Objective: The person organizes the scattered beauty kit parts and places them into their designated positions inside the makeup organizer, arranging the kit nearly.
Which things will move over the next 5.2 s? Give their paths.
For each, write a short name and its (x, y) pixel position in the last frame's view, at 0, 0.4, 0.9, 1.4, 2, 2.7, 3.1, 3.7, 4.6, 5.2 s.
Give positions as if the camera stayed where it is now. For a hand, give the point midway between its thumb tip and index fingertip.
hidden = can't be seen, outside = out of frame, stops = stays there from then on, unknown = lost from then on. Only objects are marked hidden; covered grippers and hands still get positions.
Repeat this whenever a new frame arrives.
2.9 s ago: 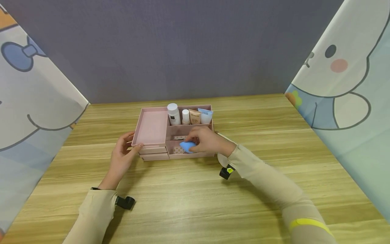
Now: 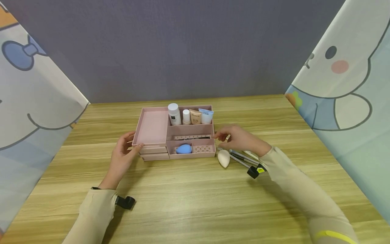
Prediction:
cream makeup sponge: (224, 159) (224, 159) (224, 159) (224, 157) (223, 157) (222, 157) (220, 156) (217, 151) (206, 146) (203, 148)
right hand: (217, 143) (222, 150) (224, 157) (225, 158) (222, 159) (221, 160) (220, 158) (217, 154) (206, 148) (202, 150)

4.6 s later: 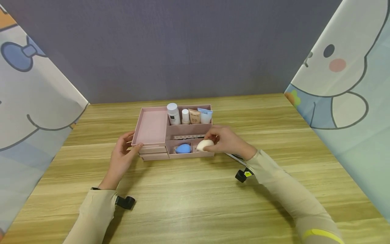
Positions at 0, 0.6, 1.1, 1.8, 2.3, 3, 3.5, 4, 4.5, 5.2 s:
right hand: (205, 147) (201, 150) (201, 148) (201, 146) (213, 136) (234, 137) (239, 143) stops

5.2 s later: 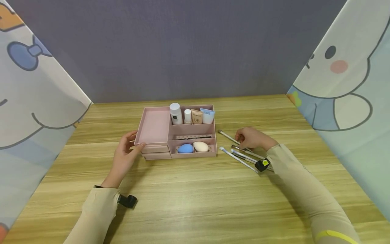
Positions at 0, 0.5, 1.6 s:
slim white makeup brush with small brown tip: (236, 142) (234, 137) (218, 126)
right hand: (240, 146) (238, 141) (220, 134)

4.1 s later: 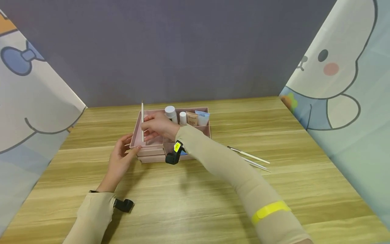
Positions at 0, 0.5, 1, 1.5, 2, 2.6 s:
right hand: (138, 125) (140, 134) (137, 131) (139, 130) (156, 128) (179, 133)

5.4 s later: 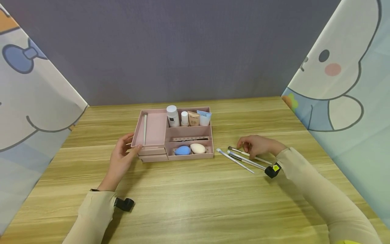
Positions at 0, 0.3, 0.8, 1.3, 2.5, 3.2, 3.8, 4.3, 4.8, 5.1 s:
cream-handled makeup brush with dark bristles: (250, 156) (250, 155) (250, 155) (250, 154) (229, 143) (214, 143) (204, 143) (195, 141) (179, 139) (171, 136)
right hand: (247, 156) (247, 156) (247, 156) (246, 154) (226, 139) (212, 137) (202, 135) (192, 134) (175, 131) (167, 129)

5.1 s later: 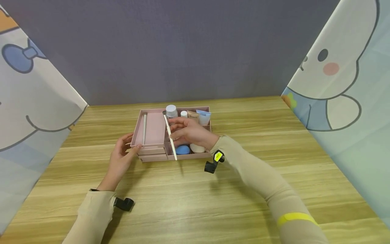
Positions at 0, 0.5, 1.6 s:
cream-handled makeup brush with dark bristles: (171, 136) (159, 129) (150, 123)
right hand: (167, 129) (155, 121) (147, 117)

